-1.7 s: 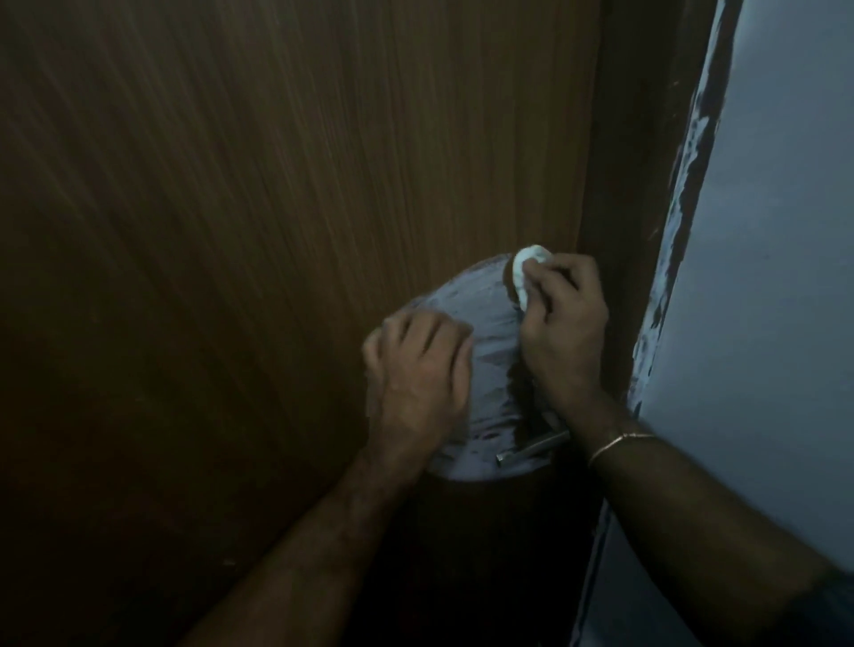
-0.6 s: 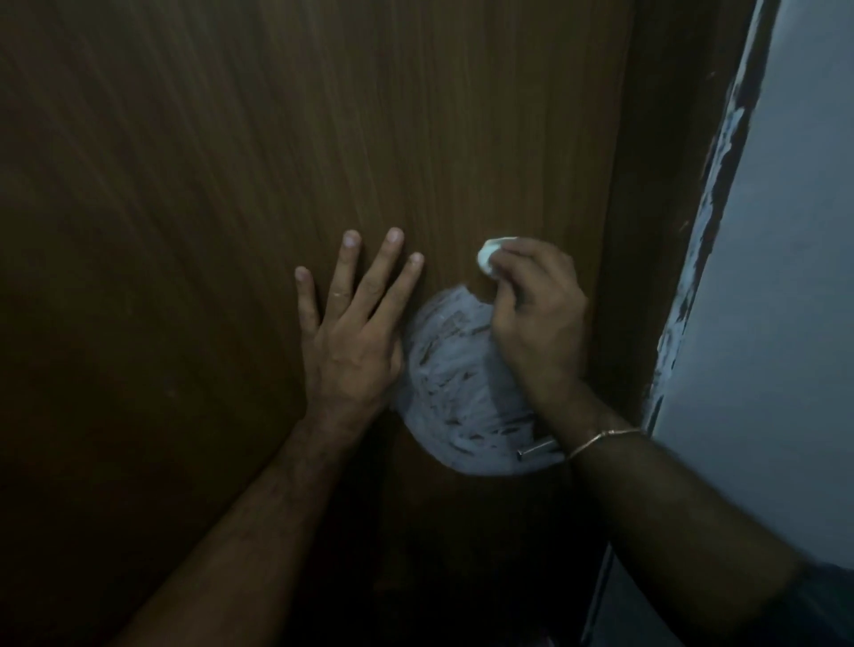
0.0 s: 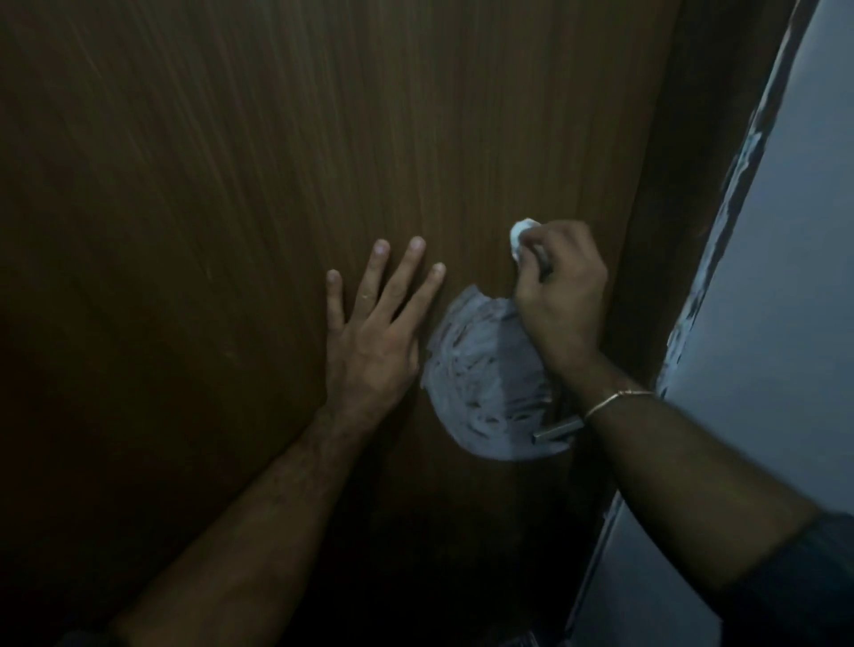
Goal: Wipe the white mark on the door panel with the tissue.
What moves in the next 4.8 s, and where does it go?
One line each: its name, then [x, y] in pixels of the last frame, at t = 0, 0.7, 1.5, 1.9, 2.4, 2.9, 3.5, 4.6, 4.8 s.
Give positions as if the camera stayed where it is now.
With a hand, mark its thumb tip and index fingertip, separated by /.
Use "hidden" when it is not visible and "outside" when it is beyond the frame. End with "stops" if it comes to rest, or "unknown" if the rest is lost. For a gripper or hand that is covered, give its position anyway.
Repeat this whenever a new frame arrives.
white tissue: [522, 236] [476, 257] [490, 278] [553, 286] [568, 279] [584, 297] [520, 297] [459, 312] [418, 354]
left hand: [422, 321]/[430, 260] [396, 326]/[420, 262] [400, 328]/[420, 263] [392, 328]/[417, 263] [392, 330]/[419, 264] [395, 328]/[416, 265] [400, 330]/[417, 268] [387, 341]/[408, 281] [394, 345]/[409, 284]
right hand: [532, 251]/[525, 243] [493, 275]/[478, 262] [507, 305]/[491, 284] [568, 298]/[555, 289] [579, 291]/[569, 282] [590, 304]/[584, 293] [533, 316]/[522, 302] [473, 325]/[463, 314] [435, 372]/[423, 356]

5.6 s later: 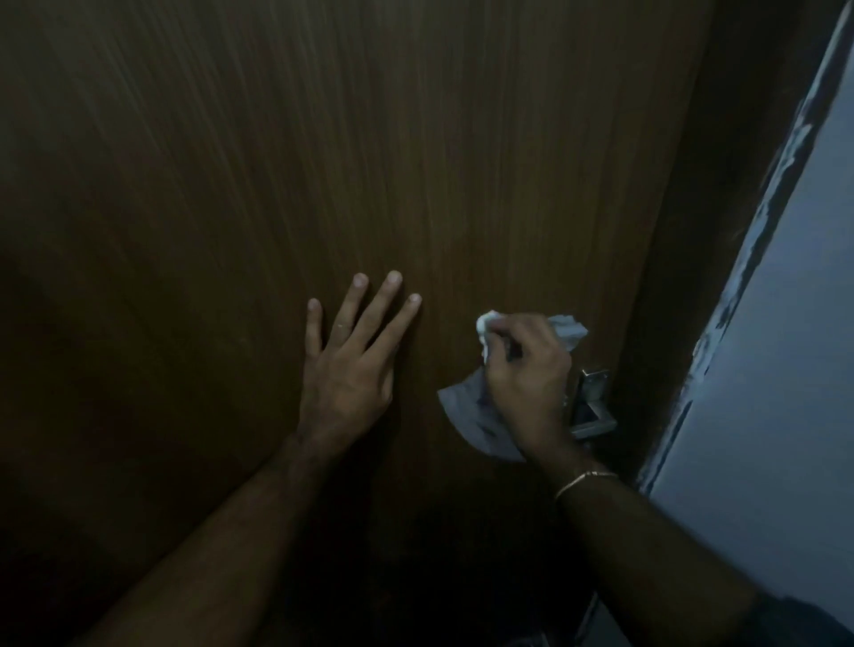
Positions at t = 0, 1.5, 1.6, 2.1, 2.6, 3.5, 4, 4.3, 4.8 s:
white tissue: [486, 330] [578, 332] [550, 340] [467, 363] [465, 352] [468, 361] [577, 324] [577, 331] [585, 348]
right hand: [494, 335]/[487, 326] [584, 348]/[576, 337] [563, 353]/[554, 339] [484, 379]/[467, 368] [483, 368]/[469, 356] [488, 373]/[473, 361] [583, 337]/[578, 324] [584, 342]/[576, 331] [594, 355]/[588, 343]

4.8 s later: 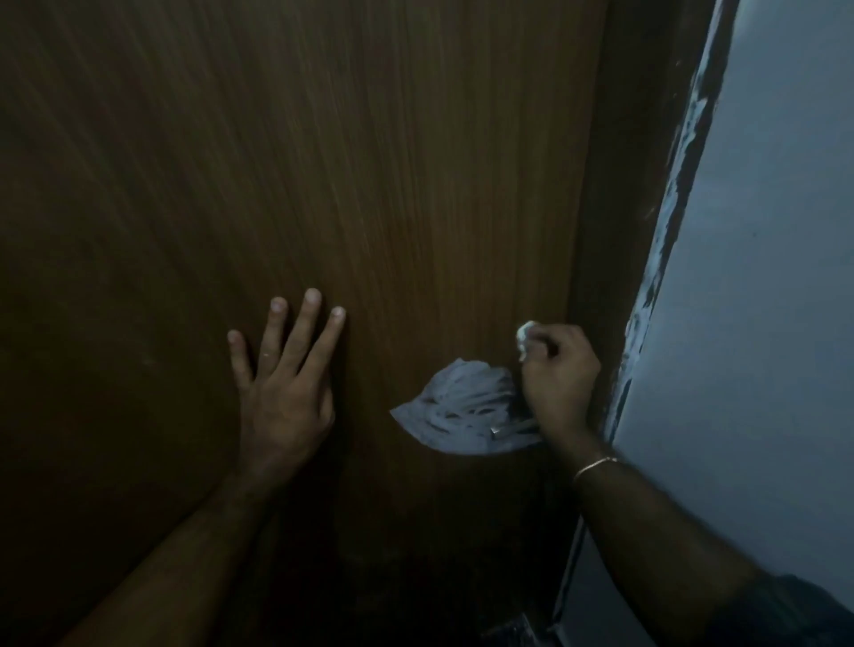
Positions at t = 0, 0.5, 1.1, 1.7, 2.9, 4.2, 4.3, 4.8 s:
white tissue: [524, 336] [437, 345] [440, 366] [415, 435] [477, 457] [485, 444] [499, 425] [485, 433]
left hand: [316, 374]/[328, 305] [327, 369]/[334, 305] [338, 371]/[339, 308] [338, 373]/[339, 315] [360, 388]/[349, 325] [360, 388]/[349, 326] stops
right hand: [534, 342]/[527, 331] [447, 359]/[437, 347] [446, 370]/[448, 357] [422, 429]/[430, 418] [479, 454]/[481, 445] [492, 443]/[497, 435] [501, 429]/[503, 425] [483, 433]/[488, 430]

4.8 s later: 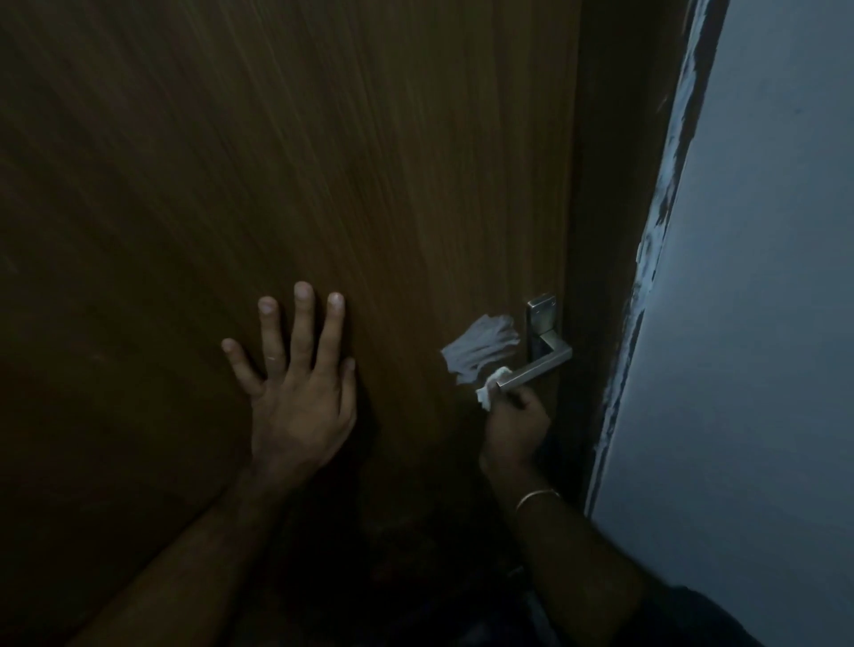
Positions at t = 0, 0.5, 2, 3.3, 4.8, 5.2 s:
white tissue: [491, 387] [453, 393] [443, 348] [468, 337] [496, 330] [500, 386]
right hand: [489, 388]/[493, 384] [451, 395]/[458, 387] [452, 345]/[470, 330] [472, 336]/[471, 324] [441, 343]/[499, 324] [510, 393]/[511, 385]

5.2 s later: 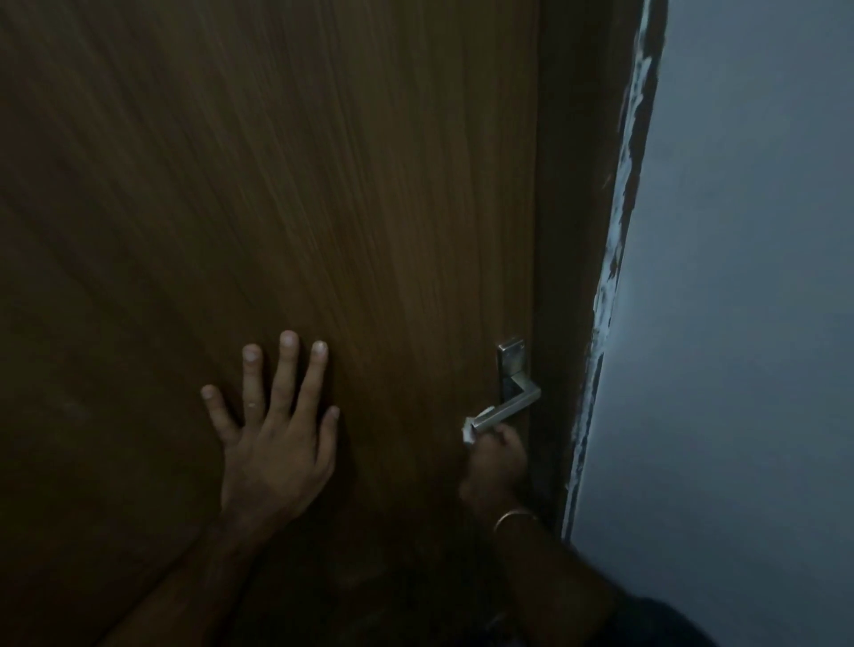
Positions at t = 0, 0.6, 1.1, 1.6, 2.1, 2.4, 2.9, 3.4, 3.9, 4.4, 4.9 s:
white tissue: [474, 426] [526, 410] [520, 375] [510, 384] [501, 393] [498, 390] [540, 375] [493, 362] [512, 359] [521, 446] [484, 420]
left hand: [331, 406]/[311, 341] [333, 405]/[312, 340] [330, 405]/[310, 341] [331, 407]/[310, 343] [333, 414]/[314, 345] [333, 416]/[312, 349] [334, 411]/[313, 343] [332, 415]/[313, 346] [332, 419]/[312, 349] [356, 417]/[319, 353] [466, 445]/[472, 412]
right hand: [484, 432]/[485, 424] [532, 413]/[535, 402] [524, 388]/[516, 375] [518, 385]/[513, 372] [507, 410]/[521, 390] [504, 402]/[512, 388] [548, 384]/[548, 371] [499, 372]/[489, 362] [513, 379]/[508, 348] [527, 441]/[518, 433] [476, 423]/[475, 413]

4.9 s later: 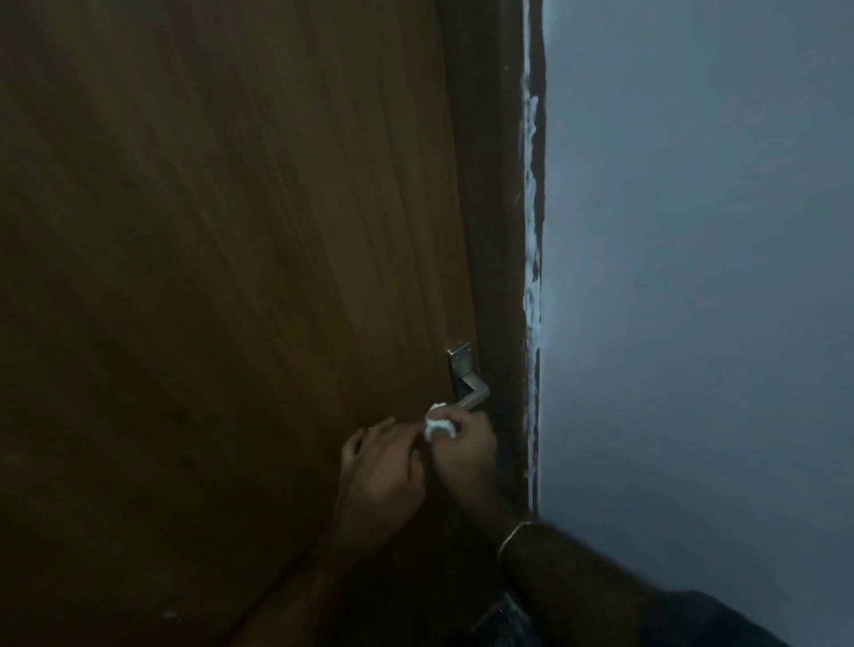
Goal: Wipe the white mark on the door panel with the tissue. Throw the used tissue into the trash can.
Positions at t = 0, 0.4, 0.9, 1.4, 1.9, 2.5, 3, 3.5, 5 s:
white tissue: [439, 423] [458, 416] [436, 437] [429, 495] [432, 476] [440, 416] [432, 425] [419, 405] [653, 557]
left hand: [423, 448]/[427, 417] [436, 432]/[439, 420] [444, 439]/[446, 423] [419, 482]/[423, 477] [391, 459]/[384, 443] [449, 447]/[433, 387] [417, 417]/[422, 391] [410, 398]/[409, 390] [640, 533]/[640, 517]
right hand: [433, 427]/[430, 418] [458, 424]/[453, 403] [425, 453]/[412, 436] [443, 489]/[436, 487] [470, 429]/[458, 423] [489, 390]/[482, 356] [456, 417]/[451, 409] [437, 389]/[433, 387] [655, 553]/[654, 553]

